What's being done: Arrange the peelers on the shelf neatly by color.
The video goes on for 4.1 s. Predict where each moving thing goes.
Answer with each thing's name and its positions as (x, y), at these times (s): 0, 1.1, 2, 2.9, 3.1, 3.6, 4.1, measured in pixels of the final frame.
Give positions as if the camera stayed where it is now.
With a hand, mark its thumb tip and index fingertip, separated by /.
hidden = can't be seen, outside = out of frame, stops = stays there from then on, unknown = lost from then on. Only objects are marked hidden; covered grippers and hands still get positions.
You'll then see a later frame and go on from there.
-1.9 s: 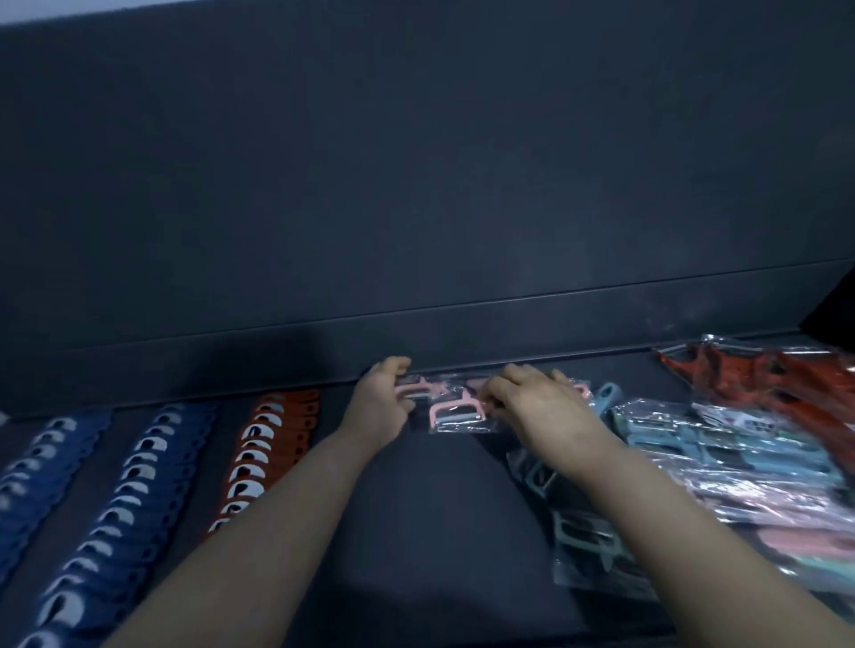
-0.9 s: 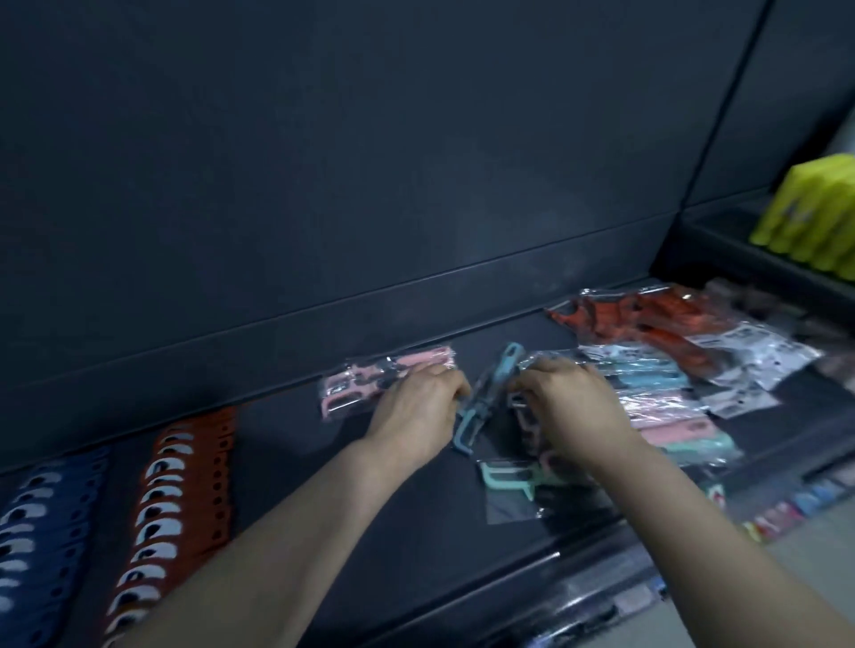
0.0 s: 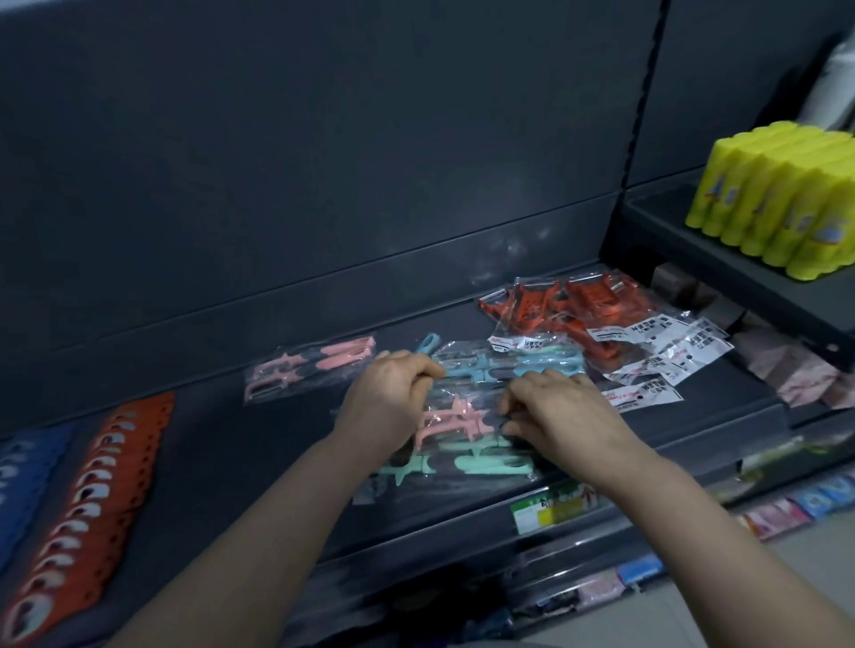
pink peeler in clear wrapper: (478, 426) (504, 412) (310, 374) stops
pink peeler in clear wrapper: (486, 405) (511, 349) (325, 393) (313, 390) (303, 397) stops
left hand: (426, 375)/(442, 371) (471, 426)/(469, 405) (276, 378)/(272, 372) (316, 391)/(330, 383) (392, 381)/(408, 372) (396, 371)/(411, 362) (392, 399)/(379, 389)
right hand: (499, 425)/(499, 403) (527, 364)/(527, 339) (323, 393)/(312, 375) (388, 404)/(370, 394) (484, 400)/(466, 382) (514, 394)/(501, 380) (495, 405)/(498, 382)

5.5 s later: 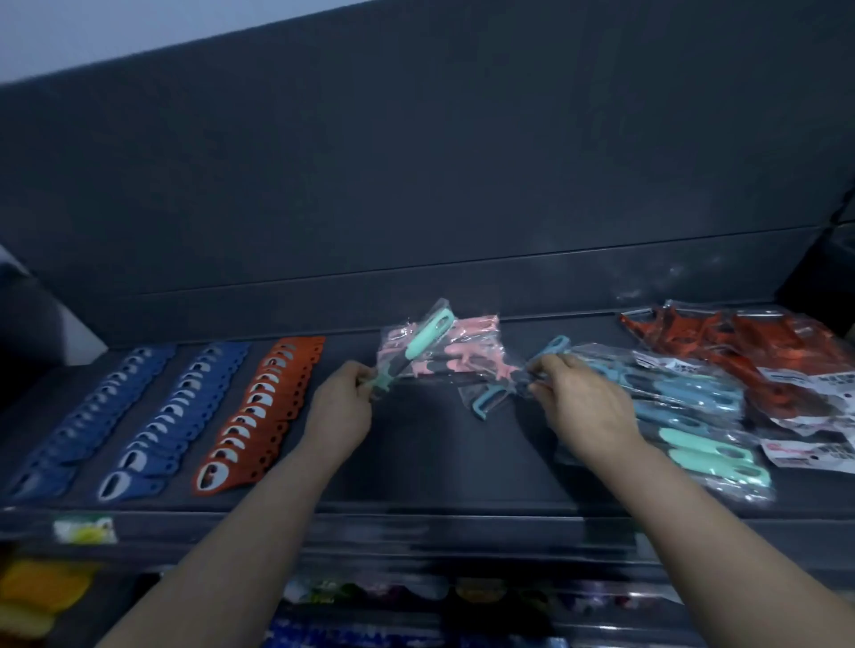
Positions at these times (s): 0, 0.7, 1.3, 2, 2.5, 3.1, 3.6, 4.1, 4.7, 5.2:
pink peeler in clear wrapper: (518, 374) (489, 350) (422, 393) (456, 353) (432, 358) (439, 359) stops
mint green peeler in clear wrapper: (409, 349) (439, 381) (430, 375) (447, 388) (428, 420) (438, 394) stops
blue peeler in clear wrapper: (520, 379) (520, 379) (520, 379) (520, 379) (520, 379) (520, 379) (520, 379) (531, 358) (560, 339) (657, 355)
left hand: (362, 386)/(372, 381) (408, 405)/(394, 354) (388, 411)/(395, 375) (422, 404)/(425, 385) (399, 442)/(409, 422) (411, 400)/(403, 374) (474, 367)/(474, 357) (556, 375)/(549, 343) (568, 352)/(559, 344) (634, 351)/(647, 336)
right hand: (530, 381)/(533, 366) (512, 370)/(519, 351) (436, 384)/(429, 367) (477, 347)/(477, 334) (448, 371)/(437, 357) (458, 363)/(460, 343) (568, 370)/(549, 356) (655, 403)/(637, 364) (678, 389)/(650, 361) (730, 412)/(688, 391)

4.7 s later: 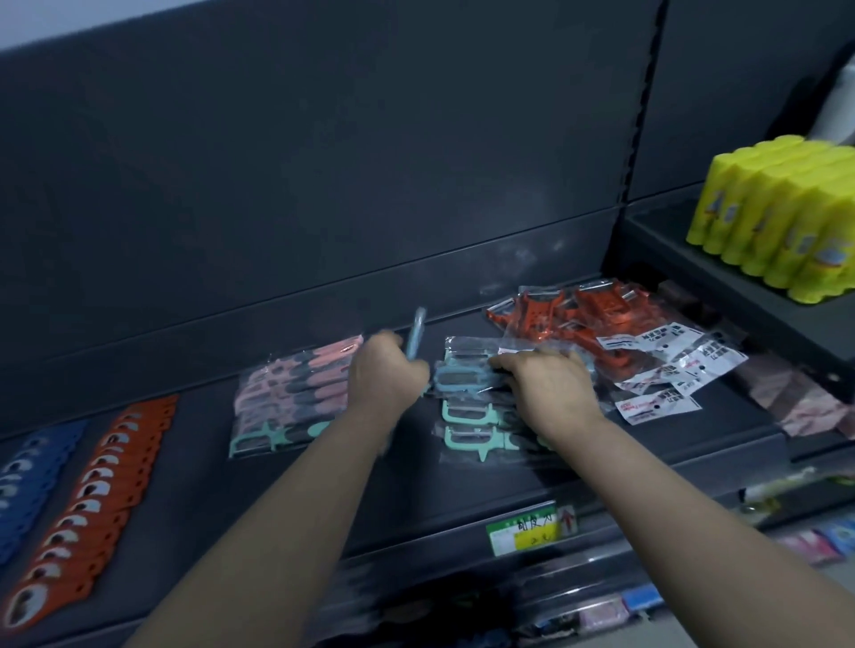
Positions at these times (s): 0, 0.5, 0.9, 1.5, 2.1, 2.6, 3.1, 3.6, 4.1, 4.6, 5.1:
mint green peeler in clear wrapper: (521, 442) (521, 442) (497, 457) (366, 475) (313, 469) (299, 449) (294, 450) stops
mint green peeler in clear wrapper: (518, 418) (518, 418) (517, 421) (406, 400) (344, 411) (289, 472) (296, 472) (295, 480) stops
blue peeler in clear wrapper: (412, 350) (502, 346) (471, 347) (471, 347) (471, 347) (471, 347) (471, 347) (471, 347) (482, 339) (513, 295) (493, 313)
left hand: (412, 365)/(405, 358) (474, 350)/(484, 334) (463, 488)/(460, 457) (306, 495)/(318, 479) (254, 495)/(259, 467) (223, 497)/(219, 425) (243, 496)/(235, 460) (377, 400)/(379, 385) (408, 359)/(415, 343) (457, 375)/(461, 374) (451, 342)/(462, 322)
right hand: (517, 378)/(492, 356) (553, 393)/(519, 380) (512, 425)/(511, 406) (392, 413)/(407, 385) (337, 421)/(335, 394) (264, 495)/(257, 463) (284, 492)/(278, 453) (439, 407)/(424, 401) (483, 354)/(477, 332) (549, 323)/(537, 295) (519, 336)/(519, 317)

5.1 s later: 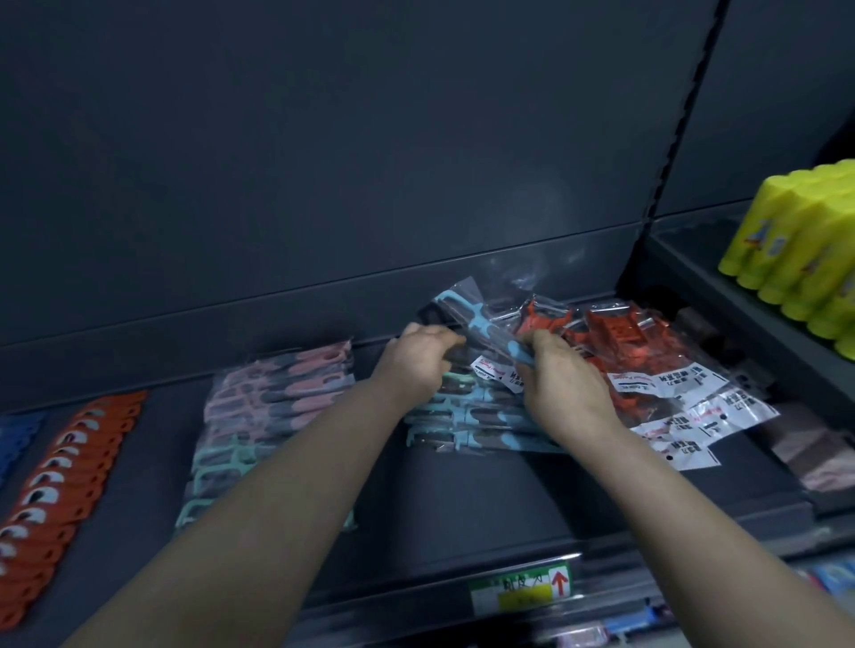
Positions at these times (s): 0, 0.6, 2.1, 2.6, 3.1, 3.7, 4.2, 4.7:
mint green peeler in clear wrapper: (261, 514) (261, 514) (261, 514) (261, 514) (253, 482) stops
mint green peeler in clear wrapper: (501, 366) (401, 371) (239, 523) (247, 514) (251, 500) (252, 507) stops
blue peeler in clear wrapper: (494, 334) (462, 311) (243, 549) (240, 537) (242, 525) (247, 534) stops
blue peeler in clear wrapper: hidden hidden (495, 427) (495, 427) (495, 427) (495, 427) (507, 419) (379, 385)
left hand: (446, 360)/(460, 337) (340, 372)/(341, 355) (179, 597)/(183, 509) (196, 563)/(189, 484) (204, 548)/(185, 475) (429, 433)/(433, 419) (451, 415)/(448, 404) (343, 410)/(334, 417)
right hand: (522, 364)/(523, 341) (483, 346)/(488, 307) (291, 543)/(261, 509) (304, 536)/(305, 459) (290, 517)/(302, 458) (512, 450)/(486, 434) (528, 445)/(515, 433) (501, 439)/(493, 421)

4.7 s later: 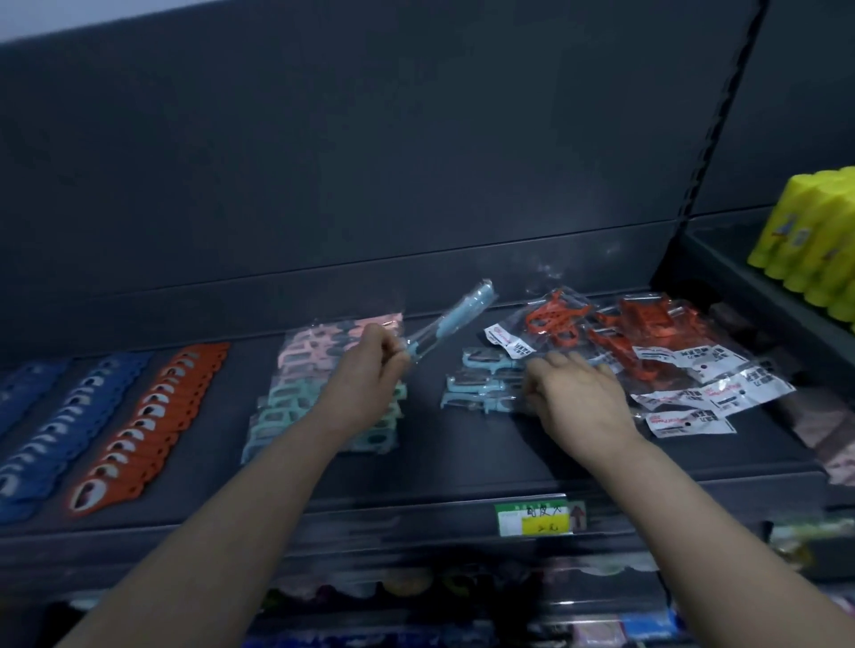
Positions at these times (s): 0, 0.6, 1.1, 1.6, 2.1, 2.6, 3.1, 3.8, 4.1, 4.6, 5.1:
blue peeler in clear wrapper: (434, 331) (397, 389) (402, 397) (343, 415) (333, 439) (315, 446) stops
blue peeler in clear wrapper: (521, 404) (502, 407) (495, 419) (472, 378) (437, 398) (309, 451) (279, 462) (271, 452) (275, 443) (260, 454) (273, 449)
left hand: (402, 353)/(395, 356) (365, 410)/(354, 408) (364, 421)/(364, 388) (295, 443)/(300, 394) (282, 482)/(274, 401) (220, 454)/(235, 441) (189, 456)/(185, 462) (220, 456)/(222, 430) (204, 440)/(217, 439) (203, 451)/(213, 441) (200, 422)/(199, 435)
right hand: (533, 392)/(528, 378) (483, 428)/(488, 393) (482, 427)/(489, 394) (468, 380)/(471, 371) (419, 412)/(430, 404) (277, 463)/(273, 440) (184, 510)/(239, 417) (241, 450)/(241, 424) (246, 447)/(260, 440) (225, 441)/(232, 412) (238, 481)/(248, 419)

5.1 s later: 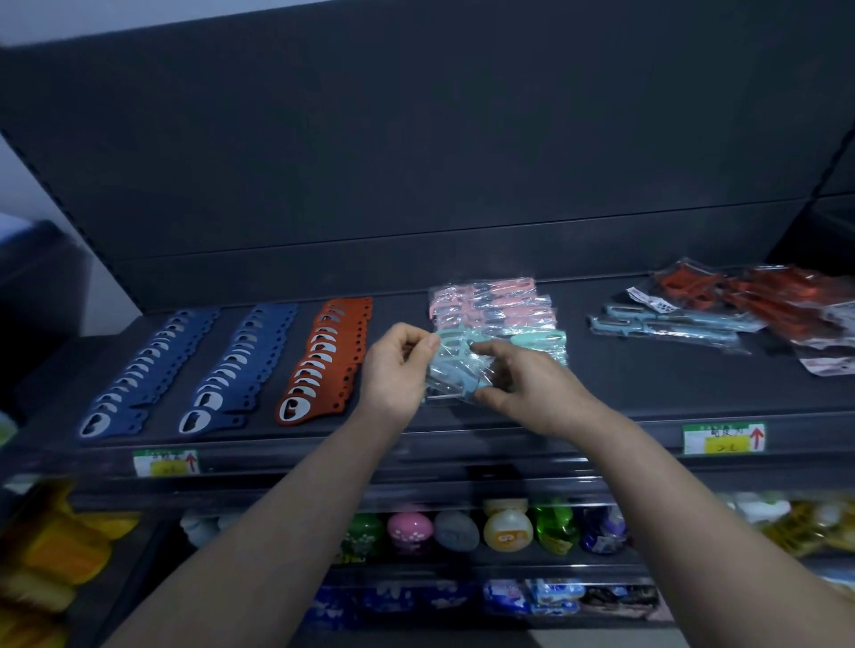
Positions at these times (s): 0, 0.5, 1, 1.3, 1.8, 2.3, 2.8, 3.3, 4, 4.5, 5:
blue peeler in clear wrapper: (474, 371) (480, 371) (493, 395) (487, 394) (493, 394) (494, 379) (504, 383) stops
blue peeler in clear wrapper: (664, 330) (664, 330) (664, 330) (664, 330) (664, 330) (664, 330) (664, 330) (674, 347) (668, 344) (643, 337) (511, 394)
blue peeler in clear wrapper: (680, 317) (680, 317) (680, 317) (680, 317) (680, 317) (680, 317) (680, 317) (679, 336) (680, 304) (659, 291) (548, 333)
left hand: (432, 337)/(435, 347) (425, 364)/(426, 367) (436, 390)/(432, 380) (445, 393)/(425, 366) (467, 400)/(449, 353) (464, 371)/(449, 338) (611, 333)/(613, 322) (643, 367)/(619, 320) (637, 346)/(631, 338) (615, 327)/(612, 328) (472, 388)/(471, 387)
right hand: (472, 387)/(469, 339) (495, 377)/(483, 343) (493, 399)/(472, 364) (501, 398)/(496, 354) (497, 394)/(504, 353) (495, 382)/(504, 336) (689, 333)/(658, 323) (689, 333)/(690, 322) (697, 319)/(695, 296) (678, 288)/(674, 279) (560, 329)/(554, 324)

